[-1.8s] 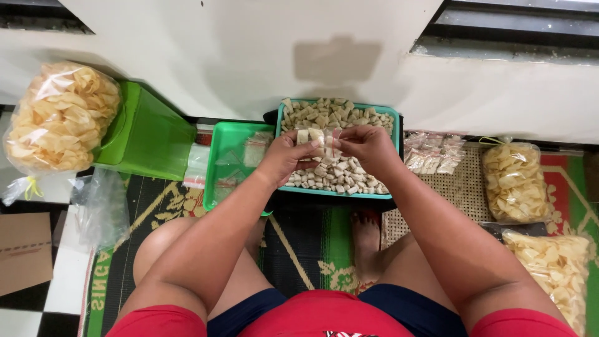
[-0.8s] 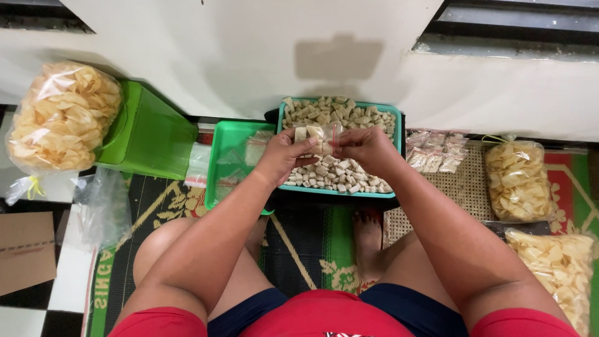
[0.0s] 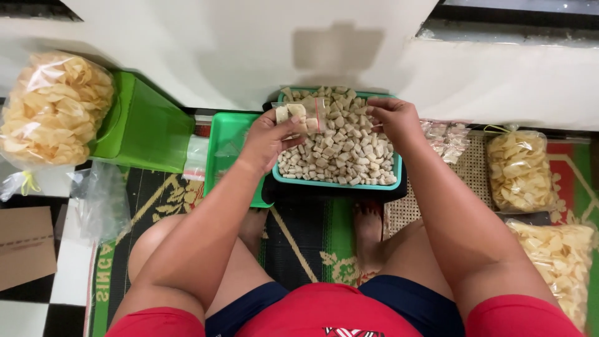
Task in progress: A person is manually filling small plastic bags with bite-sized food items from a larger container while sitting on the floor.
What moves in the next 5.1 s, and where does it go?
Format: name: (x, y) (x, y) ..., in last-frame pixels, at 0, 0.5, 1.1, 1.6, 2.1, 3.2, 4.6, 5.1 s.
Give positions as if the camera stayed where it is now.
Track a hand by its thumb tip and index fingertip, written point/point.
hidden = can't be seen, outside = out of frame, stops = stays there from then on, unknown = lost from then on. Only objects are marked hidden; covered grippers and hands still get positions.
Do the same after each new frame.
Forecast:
small clear zip bag: (299, 116) (298, 119) (303, 124) (307, 126) (311, 130) (310, 134) (307, 157) (308, 158)
beige snack piece: hidden hidden (356, 107) (343, 120) (336, 130) (323, 127) hidden hidden
left hand: (300, 118)/(296, 114) (297, 122)/(292, 116) (303, 124)/(300, 119) (308, 127)/(304, 121) (311, 129)/(307, 124) (318, 140)/(304, 132) (318, 134)/(313, 133) (319, 141)/(314, 137)
right hand: (368, 111)/(370, 103) (366, 121)/(370, 118) (358, 106)/(357, 103) (348, 125)/(346, 114) (335, 134)/(339, 122) (326, 133)/(333, 124) (319, 146)/(315, 137) (323, 151)/(318, 145)

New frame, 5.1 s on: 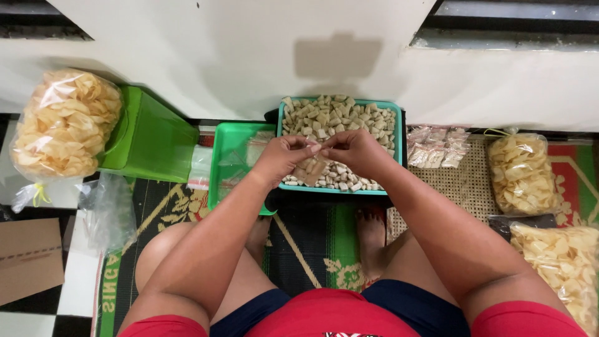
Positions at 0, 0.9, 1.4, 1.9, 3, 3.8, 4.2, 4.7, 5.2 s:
small clear zip bag: (310, 165) (333, 168) (511, 136) (456, 178) (409, 159) hidden hidden hidden hidden
left hand: (320, 148)/(316, 144) (339, 155)/(334, 145) (295, 214)/(294, 193) (275, 203)/(266, 184) (255, 206)/(245, 188) (265, 195)/(255, 180) (255, 169)/(251, 164) (244, 153)/(244, 154) (251, 149)/(253, 134)
right hand: (324, 157)/(320, 151) (337, 153)/(338, 146) (524, 124)/(529, 119) (465, 176)/(465, 172) (411, 156)/(411, 155) (433, 132)/(429, 127) (377, 192)/(375, 182) (346, 215)/(337, 206) (349, 206)/(339, 199)

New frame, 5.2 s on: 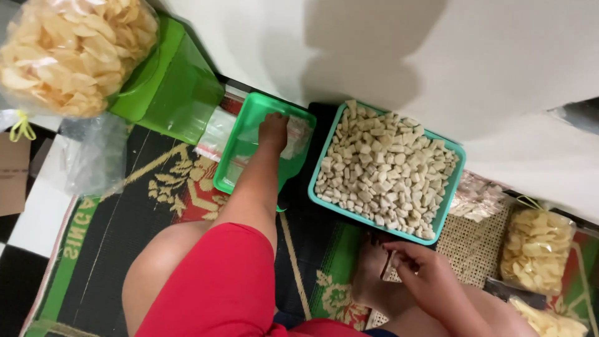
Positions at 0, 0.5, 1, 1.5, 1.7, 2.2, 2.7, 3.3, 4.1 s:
small clear zip bag: hidden hidden hidden hidden (284, 126) (360, 164) (443, 246) (429, 236) (387, 269)
left hand: (279, 135)/(287, 118) (277, 137)/(284, 136) (285, 135)/(285, 129) (287, 131)/(284, 129) (281, 125)/(279, 121) (360, 146)/(359, 137) (480, 253)/(476, 238) (447, 231)/(436, 222) (400, 251)/(394, 256)
right hand: (395, 262)/(385, 248) (397, 258)/(386, 246) (398, 258)/(389, 245) (403, 255)/(394, 245) (406, 258)/(398, 245) (410, 228)/(410, 208) (447, 246)/(443, 241) (459, 240)/(472, 218) (418, 268)/(416, 260)

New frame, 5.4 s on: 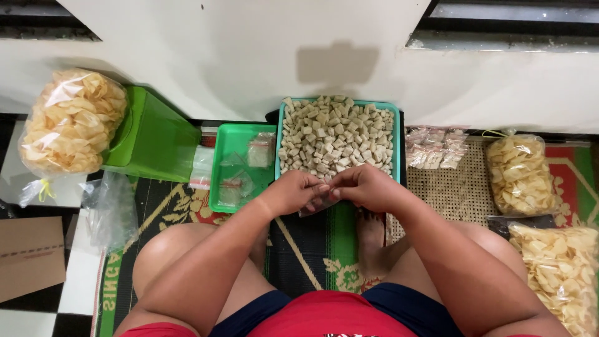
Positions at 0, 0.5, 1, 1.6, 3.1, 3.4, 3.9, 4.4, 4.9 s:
small clear zip bag: (318, 199) (320, 182) (322, 182) (299, 162) (320, 161) (324, 167) (323, 154) (319, 156) (330, 159)
left hand: (328, 188)/(330, 193) (333, 205)/(323, 166) (331, 205)/(322, 175) (309, 176)/(295, 148) (333, 174)/(318, 154) (329, 179)/(322, 157) (327, 164)/(325, 156) stops
right hand: (337, 193)/(327, 190) (349, 200)/(323, 179) (342, 197)/(318, 173) (342, 131)/(341, 126) (327, 171)/(328, 162) (323, 176)/(319, 170) (338, 165)/(339, 159) (339, 175)/(336, 165) (349, 169)/(337, 167)

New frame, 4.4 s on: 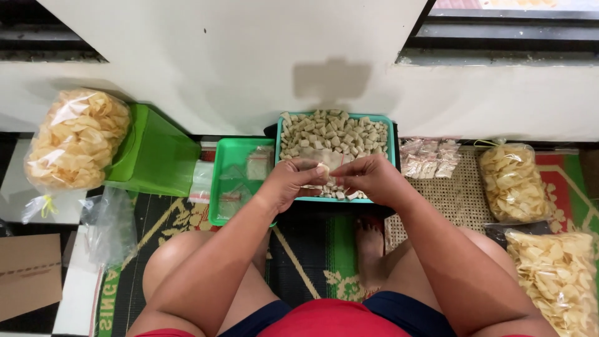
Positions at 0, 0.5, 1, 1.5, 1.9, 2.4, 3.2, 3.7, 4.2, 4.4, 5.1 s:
small clear zip bag: (317, 166) (328, 168) (331, 171) (324, 168) (296, 139) (282, 127) (283, 138) (291, 138) (304, 140) (307, 144) (317, 153)
beige snack piece: hidden hidden hidden hidden hidden hidden hidden (347, 128) (347, 135) (344, 148) (348, 153)
left hand: (325, 170)/(323, 167) (327, 171)/(326, 170) (327, 171)/(325, 170) (320, 171)/(317, 165) (288, 144)/(284, 138) (274, 134)/(273, 130) (273, 141)/(272, 137) (282, 144)/(280, 138) (295, 146)/(293, 138) (300, 149)/(298, 140) (310, 157)/(308, 151)
right hand: (337, 184)/(334, 174) (347, 178)/(334, 176) (351, 182)/(341, 188) (347, 177)/(339, 175) (382, 141)/(371, 128) (354, 142)/(353, 137) (338, 139)/(343, 130) (355, 131)/(353, 124) (351, 141)/(354, 128) (350, 156)/(354, 140) (355, 162)/(358, 147)

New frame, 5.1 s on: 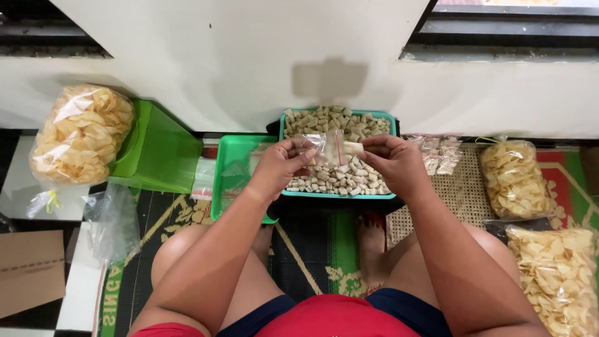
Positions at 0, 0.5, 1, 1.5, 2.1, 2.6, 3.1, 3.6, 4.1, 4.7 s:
small clear zip bag: (322, 148) (327, 148) (331, 154) (325, 156) (326, 162) (327, 163) (327, 160) (326, 160) (299, 136) (298, 135)
beige snack piece: (353, 148) (353, 148) (345, 154) (337, 151) (315, 153) (313, 151) (312, 150) (313, 147) (283, 129) (282, 128)
left hand: (315, 152)/(313, 145) (320, 153)/(318, 145) (326, 157)/(321, 151) (326, 157)/(321, 151) (333, 161)/(330, 155) (319, 152)/(323, 151) (316, 150)/(323, 146) (313, 149)/(316, 146) (282, 130)/(286, 129) (282, 131)/(285, 129)
right hand: (360, 156)/(363, 142) (359, 156)/(362, 142) (348, 161)/(351, 145) (346, 160)/(351, 154) (345, 170)/(334, 170) (345, 169)/(341, 177) (347, 169)/(345, 176) (347, 169)/(335, 164) (380, 139)/(374, 128) (339, 152)/(343, 149)

